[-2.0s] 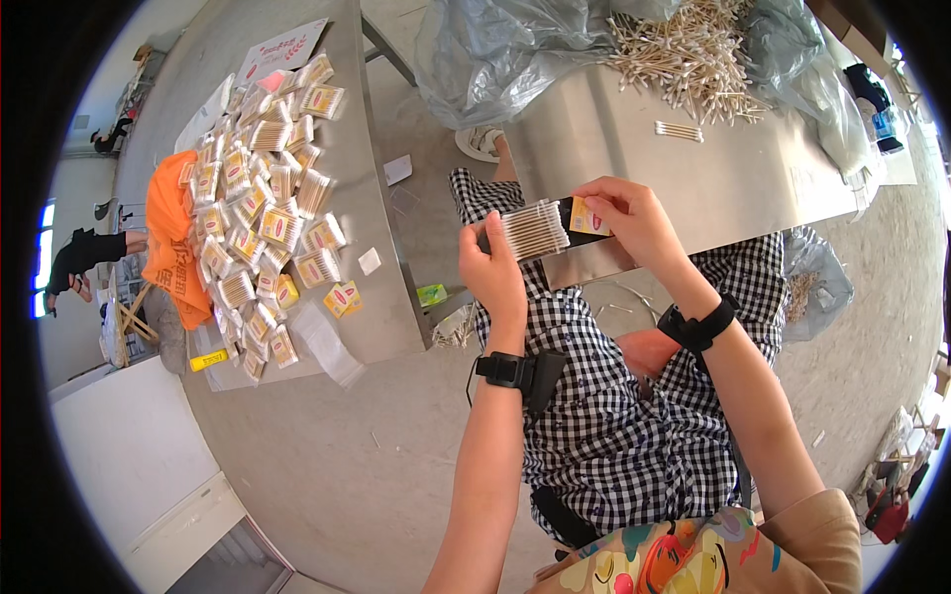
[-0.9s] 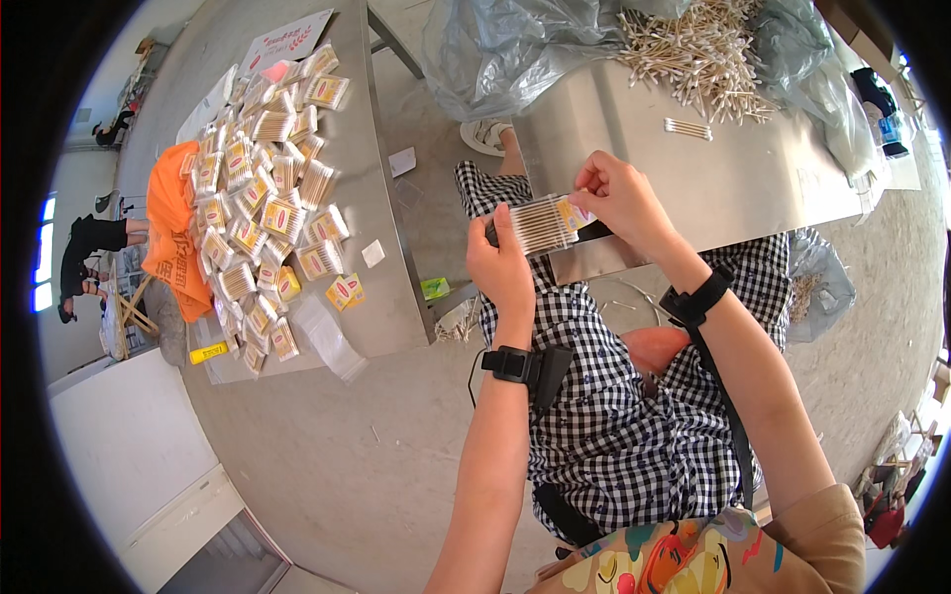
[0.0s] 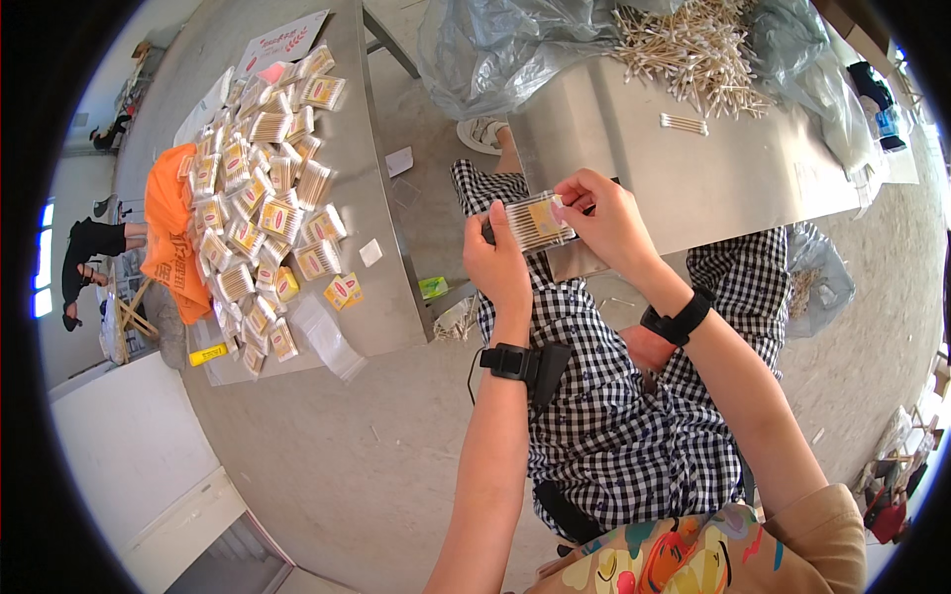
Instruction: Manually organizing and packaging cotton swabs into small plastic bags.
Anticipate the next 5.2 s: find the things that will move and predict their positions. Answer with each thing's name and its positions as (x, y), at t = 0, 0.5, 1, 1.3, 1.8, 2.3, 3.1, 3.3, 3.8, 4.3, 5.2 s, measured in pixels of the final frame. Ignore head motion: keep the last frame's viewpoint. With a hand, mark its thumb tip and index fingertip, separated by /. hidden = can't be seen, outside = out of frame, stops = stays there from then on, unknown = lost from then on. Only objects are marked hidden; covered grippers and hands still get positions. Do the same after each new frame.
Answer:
small clear bag of cotton swabs: (535, 221) (535, 222) (536, 221) (536, 221) (537, 222) (536, 223) (559, 219) stops
bunch of cotton swabs: (684, 123) (684, 123) (684, 123) (684, 123) (684, 123) (684, 123) (682, 124) (679, 125) (665, 146) (649, 168) (652, 172)
left hand: (499, 201)/(500, 221) (499, 202)/(500, 221) (498, 201)/(498, 219) (498, 202)/(499, 220) (497, 201)/(498, 218) (494, 202)/(497, 219) (462, 218)/(435, 215) (542, 180)/(517, 157) (677, 119)/(666, 96) (614, 203)/(615, 189) (614, 178)/(613, 171)
right hand: (557, 210)/(563, 192) (558, 209)/(565, 196) (555, 213)/(559, 201) (559, 217)/(562, 201) (565, 212)/(565, 197) (575, 212)/(571, 205) (685, 154)/(689, 119) (682, 154)/(683, 118) (660, 195)/(654, 170) (658, 202)/(656, 182) (673, 190)/(673, 170)

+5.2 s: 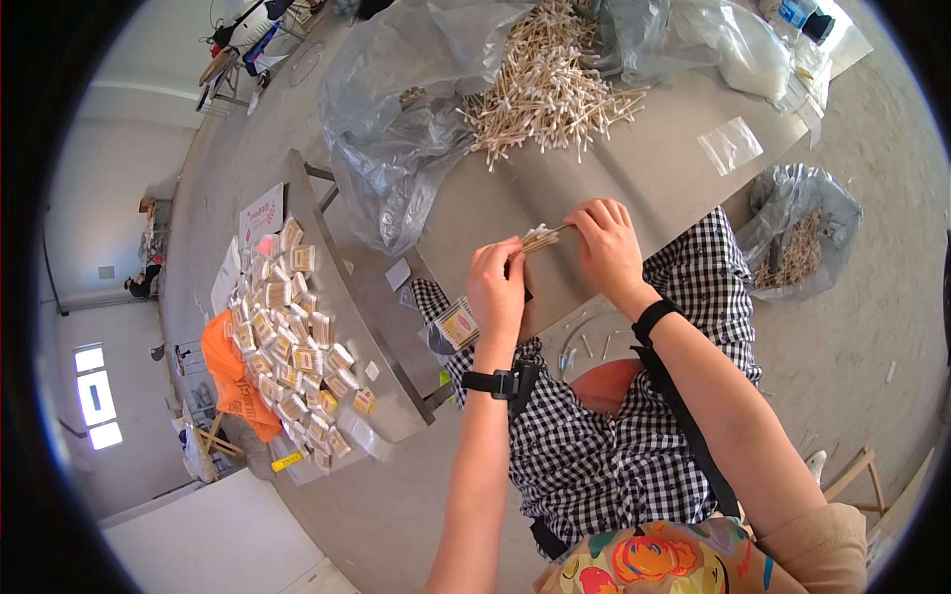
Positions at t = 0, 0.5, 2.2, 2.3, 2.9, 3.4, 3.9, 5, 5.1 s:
bunch of cotton swabs: (539, 239) (560, 249) (554, 231) (553, 231) (563, 240) (565, 233) (561, 240) (553, 246) (556, 247)
left hand: (521, 254)/(517, 248) (552, 265)/(549, 260) (574, 238)/(529, 206) (574, 240)/(531, 209) (587, 257)/(539, 214) (600, 253)/(544, 213) (556, 257)/(516, 215) (552, 258)/(506, 225) (570, 266)/(522, 226)
right hand: (582, 235)/(572, 219) (582, 239)/(565, 230) (587, 205)/(585, 200) (586, 205)/(584, 200) (589, 204)/(587, 200) (593, 206)/(589, 201) (610, 198)/(599, 187) (593, 207)/(579, 191) (597, 203)/(588, 185)

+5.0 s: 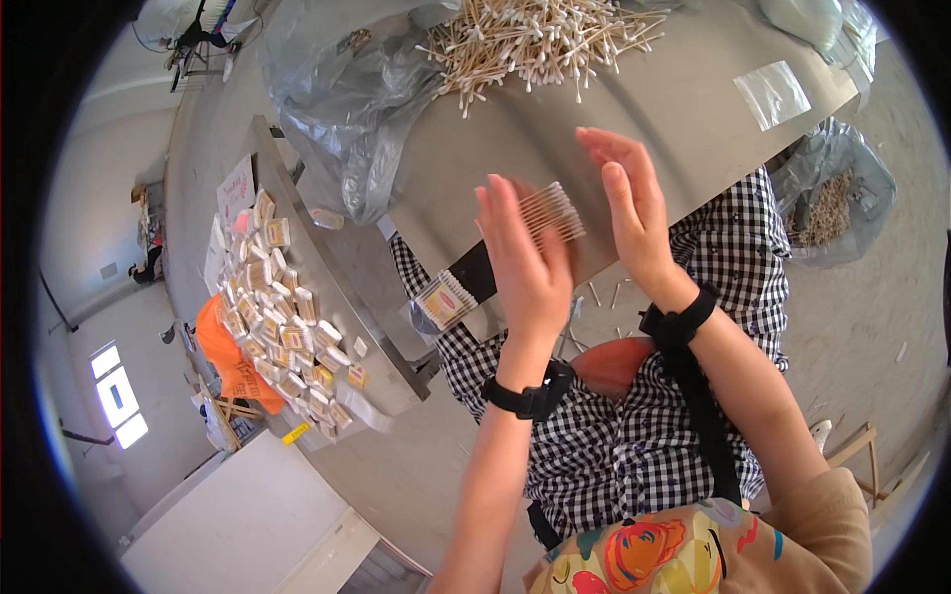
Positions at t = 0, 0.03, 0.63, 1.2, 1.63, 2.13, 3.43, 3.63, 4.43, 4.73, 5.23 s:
bunch of cotton swabs: (547, 215) (551, 215) (556, 194) (561, 192) (554, 185) (554, 187) (560, 182) (557, 188) (550, 199) (546, 205) (554, 200)
left hand: (546, 226)/(488, 184) (570, 233)/(508, 184) (594, 223)/(529, 169) (605, 215)/(532, 169) (598, 204)/(525, 164) (599, 205)/(527, 164) (621, 208)/(531, 162) (616, 211)/(528, 163) (464, 221)/(455, 190) (474, 208)/(471, 173) (562, 227)/(509, 169)
right hand: (598, 163)/(580, 139) (604, 158)/(592, 132) (579, 164)/(584, 142) (609, 168)/(591, 154) (601, 176)/(596, 183) (599, 180)/(596, 188) (665, 185)/(671, 181) (846, 199)/(851, 194) (591, 125)/(569, 115) (570, 145)/(551, 132) (589, 149)/(589, 127)

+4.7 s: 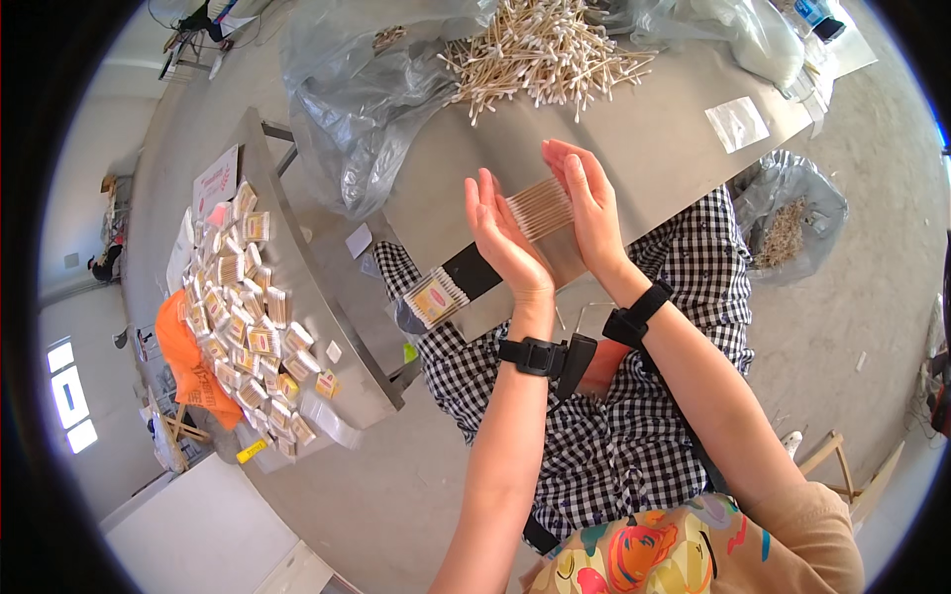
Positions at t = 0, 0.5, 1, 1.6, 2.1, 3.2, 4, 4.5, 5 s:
bunch of cotton swabs: (539, 209) (547, 206) (549, 203) (551, 200) (551, 200) stops
left hand: (475, 206)/(468, 179) (549, 234)/(509, 173) (561, 224)/(525, 174) (582, 221)/(530, 178) stops
right hand: (567, 156)/(548, 146) (582, 162)/(582, 143) (574, 167)/(574, 153) (581, 191)/(582, 199) (580, 195)/(583, 203) (587, 182)/(578, 193) (591, 179)/(578, 187) (586, 184)/(577, 190) (585, 185)/(574, 188)

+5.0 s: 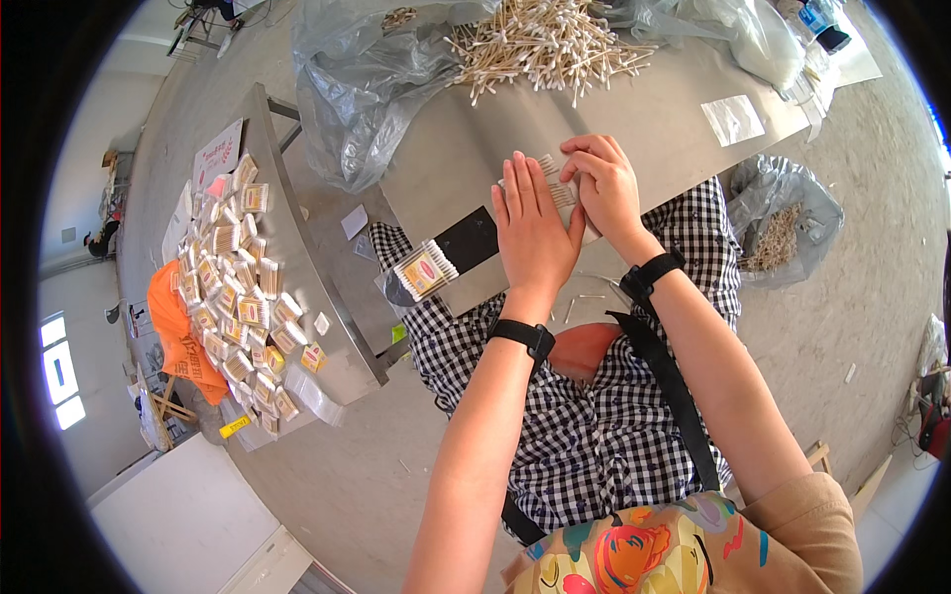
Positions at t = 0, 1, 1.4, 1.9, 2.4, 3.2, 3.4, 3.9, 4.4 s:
bunch of cotton swabs: (553, 186) (553, 190) (553, 181) (529, 202) (530, 203) (531, 204) (530, 207) (528, 214) hidden
right hand: (580, 171)/(569, 173) (570, 170)/(560, 166) (569, 176)/(558, 166) (542, 178)/(534, 162) (533, 160)/(534, 135) (542, 165)/(530, 126) unknown

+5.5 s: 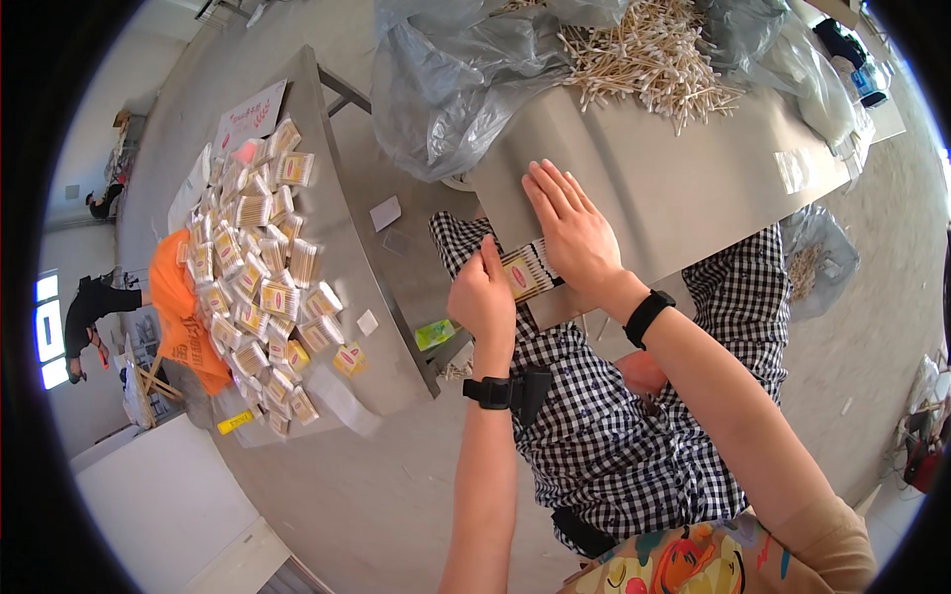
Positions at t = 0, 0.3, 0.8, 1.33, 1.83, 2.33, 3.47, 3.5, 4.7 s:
small clear bag of cotton swabs: (523, 273) (527, 272) (520, 275) (510, 273) (502, 272) (510, 278) stops
bunch of cotton swabs: hidden hidden hidden hidden hidden hidden (626, 158) (626, 158) (613, 192)
left hand: (492, 237)/(493, 269) (496, 236)/(498, 263) (491, 235)/(499, 259) (462, 242)/(476, 273) (446, 248)/(469, 272) (585, 217)/(567, 194) (629, 200)/(628, 171) (628, 200)/(629, 174) (595, 198)/(597, 164)
right hand: (548, 219)/(532, 176) (544, 223)/(525, 181) (515, 225)/(506, 194) (532, 239)/(520, 211) (670, 158)/(674, 130) (655, 149)/(666, 119) (681, 122)/(675, 83) (680, 130)/(674, 91) (635, 201)/(623, 174)

